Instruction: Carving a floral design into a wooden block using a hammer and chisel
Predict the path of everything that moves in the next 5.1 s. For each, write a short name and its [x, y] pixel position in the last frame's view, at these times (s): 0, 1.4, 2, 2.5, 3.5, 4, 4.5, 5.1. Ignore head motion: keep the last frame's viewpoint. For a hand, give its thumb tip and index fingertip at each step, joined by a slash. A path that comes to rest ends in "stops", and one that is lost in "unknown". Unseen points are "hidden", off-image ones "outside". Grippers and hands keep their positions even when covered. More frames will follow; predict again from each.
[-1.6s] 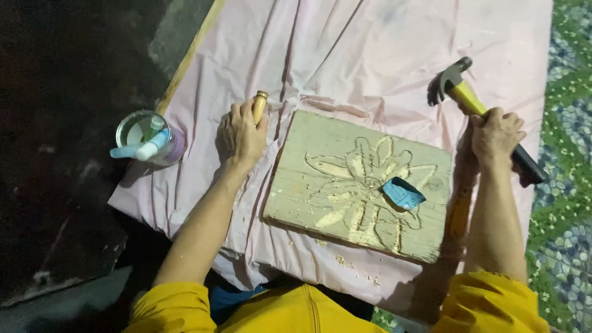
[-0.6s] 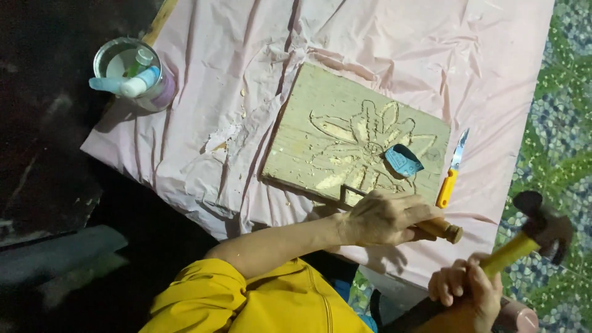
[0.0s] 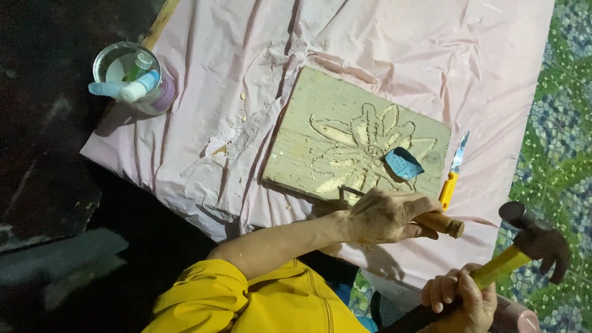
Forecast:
claw hammer with yellow and black handle: [481, 276] [496, 305] [474, 287] [476, 280] [460, 273] [449, 268] stops
wooden-handled chisel: [407, 211] [406, 208] [402, 207] [399, 200] [400, 201] [398, 197] [395, 194] [400, 203]
left hand: [423, 226]/[438, 207] [428, 221]/[437, 206] [413, 218]/[430, 205] [413, 209]/[425, 205] [407, 208]/[429, 204] [420, 204]/[430, 200] [411, 206]/[418, 198] [407, 217]/[429, 209]
right hand: [464, 277]/[463, 271] [465, 295]/[467, 299] [448, 278]/[445, 289] [445, 274]/[435, 298] [440, 264]/[433, 273] [436, 259]/[430, 264] [433, 257]/[429, 263] [435, 257]/[431, 260]

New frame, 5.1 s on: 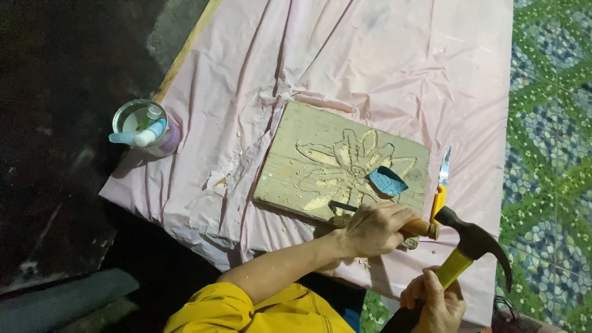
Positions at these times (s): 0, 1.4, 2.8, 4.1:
claw hammer with yellow and black handle: [444, 277] [439, 281] [472, 291] [439, 282]
wooden-handled chisel: [387, 217] [380, 215] [385, 212] [376, 211]
left hand: [395, 230]/[413, 221] [403, 226]/[414, 214] [406, 225]/[414, 207] [394, 219]/[398, 212]
right hand: [429, 269]/[426, 272] [432, 268]/[421, 283] [459, 273]/[451, 305] [435, 267]/[424, 295]

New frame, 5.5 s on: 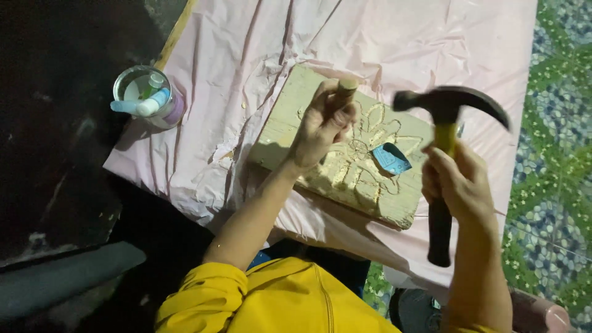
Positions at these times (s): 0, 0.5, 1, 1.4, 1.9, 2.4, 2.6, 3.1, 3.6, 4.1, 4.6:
claw hammer with yellow and black handle: [444, 166] [438, 183] [455, 139] [450, 126] [416, 118] [371, 98] [361, 91] [351, 83] [356, 98] [356, 103] [338, 95]
wooden-handled chisel: [334, 120] [265, 132] [274, 111] [334, 105] [319, 113] [312, 119] [307, 118] stops
wooden block with carved flower: [342, 145] [347, 146] [352, 125] [353, 132] stops
left hand: [346, 109]/[351, 92] [286, 125]/[277, 114] [294, 105]/[284, 94] [347, 88]/[355, 85] [328, 95]/[329, 99] [320, 106]/[318, 108] [312, 99]/[310, 104] [312, 101]/[308, 102] [306, 101]/[306, 112] [303, 99]/[301, 101] [309, 109]/[309, 113]
right hand: [432, 151]/[426, 152] [429, 156]/[430, 156] [448, 110]/[447, 114] [441, 102]/[437, 112] [396, 103]/[391, 114] [320, 92]/[317, 84] [321, 84]/[320, 81] [312, 78]/[315, 70] [307, 91]/[308, 80] [312, 92]/[318, 89] [290, 92]/[296, 85]

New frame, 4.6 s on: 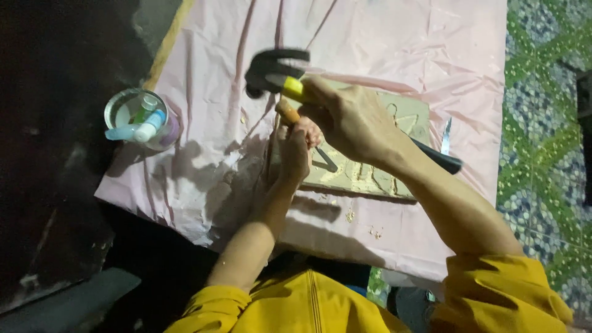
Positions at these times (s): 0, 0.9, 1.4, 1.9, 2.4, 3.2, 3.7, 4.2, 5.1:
claw hammer with yellow and black handle: [347, 113] [386, 119] [403, 123] [375, 116] [371, 117] [400, 134] [404, 191] [413, 186] [488, 229]
wooden-handled chisel: [306, 135] [321, 136] [327, 137] [315, 134] [312, 138] [321, 137] [328, 126] [370, 131] [405, 176]
left hand: [309, 123]/[310, 127] [330, 122]/[324, 125] [338, 124]/[333, 130] [319, 116]/[315, 119] [315, 117]/[303, 125] [321, 108]/[317, 114] [338, 95]/[327, 105] [399, 113]/[392, 119] [433, 187]/[431, 172]
right hand: [299, 112]/[305, 104] [355, 109]/[356, 97] [372, 114]/[373, 101] [329, 104]/[332, 97] [325, 103]/[327, 96] [379, 108]/[373, 102] [396, 167]/[394, 162] [410, 160]/[405, 162] [479, 217]/[476, 208]

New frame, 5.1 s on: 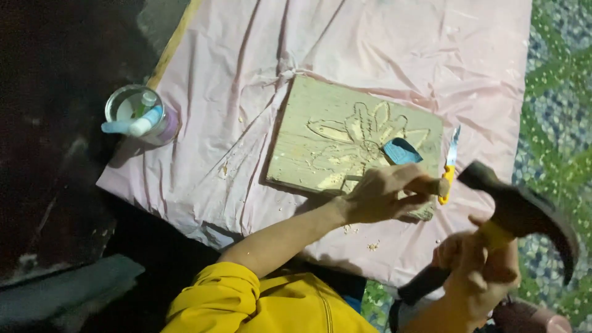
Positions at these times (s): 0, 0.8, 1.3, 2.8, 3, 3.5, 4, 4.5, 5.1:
claw hammer with yellow and black handle: [481, 245] [483, 262] [489, 270] [454, 261] [450, 259] [438, 232] [429, 216] [424, 209] [407, 169]
wooden-handled chisel: [398, 183] [399, 187] [401, 187] [366, 145] [365, 145] [350, 143] [348, 144] [340, 138] [322, 145]
left hand: [427, 197]/[425, 181] [429, 211]/[433, 185] [429, 204]/[436, 180] [381, 136]/[397, 129] [380, 139]/[384, 145] [376, 142]/[373, 123] [363, 139]/[371, 120] [348, 128]/[352, 121] [339, 123]/[331, 138]
right hand: [472, 232]/[470, 222] [483, 247]/[473, 245] [491, 253]/[477, 285] [460, 245]/[444, 242] [453, 244]/[439, 242] [430, 217]/[425, 213] [423, 205]/[417, 196] [416, 204]/[412, 190] [387, 167]/[386, 158]

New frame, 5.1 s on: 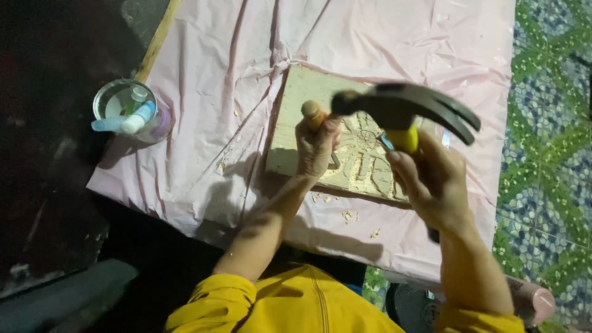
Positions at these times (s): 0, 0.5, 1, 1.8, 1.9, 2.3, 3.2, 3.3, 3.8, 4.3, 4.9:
claw hammer with yellow and black handle: [412, 157] [370, 140] [381, 127] [380, 129] [377, 132] [363, 125] [371, 131] [368, 126] [352, 127] [398, 146] [427, 198]
wooden-handled chisel: [322, 137] [316, 136] [319, 138] [314, 136] [316, 135] [312, 134] [317, 139] [317, 138] [310, 135] [315, 135] [349, 141]
left hand: [338, 113]/[330, 129] [329, 118]/[320, 134] [332, 117]/[326, 136] [324, 109]/[316, 127] [320, 110]/[315, 127] [314, 112]/[315, 124] [326, 120]/[324, 133] [328, 119]/[325, 133] [310, 114]/[311, 120] [328, 110]/[322, 136] [360, 138]/[365, 138]
right hand: [391, 156]/[390, 147] [330, 131]/[335, 130] [342, 115]/[341, 102] [345, 120]/[358, 128] [338, 122]/[343, 122] [320, 116]/[324, 112] [336, 126]/[335, 113] [339, 119]/[336, 103] [318, 125]/[324, 121] [376, 140]/[377, 129] [419, 187]/[416, 171]

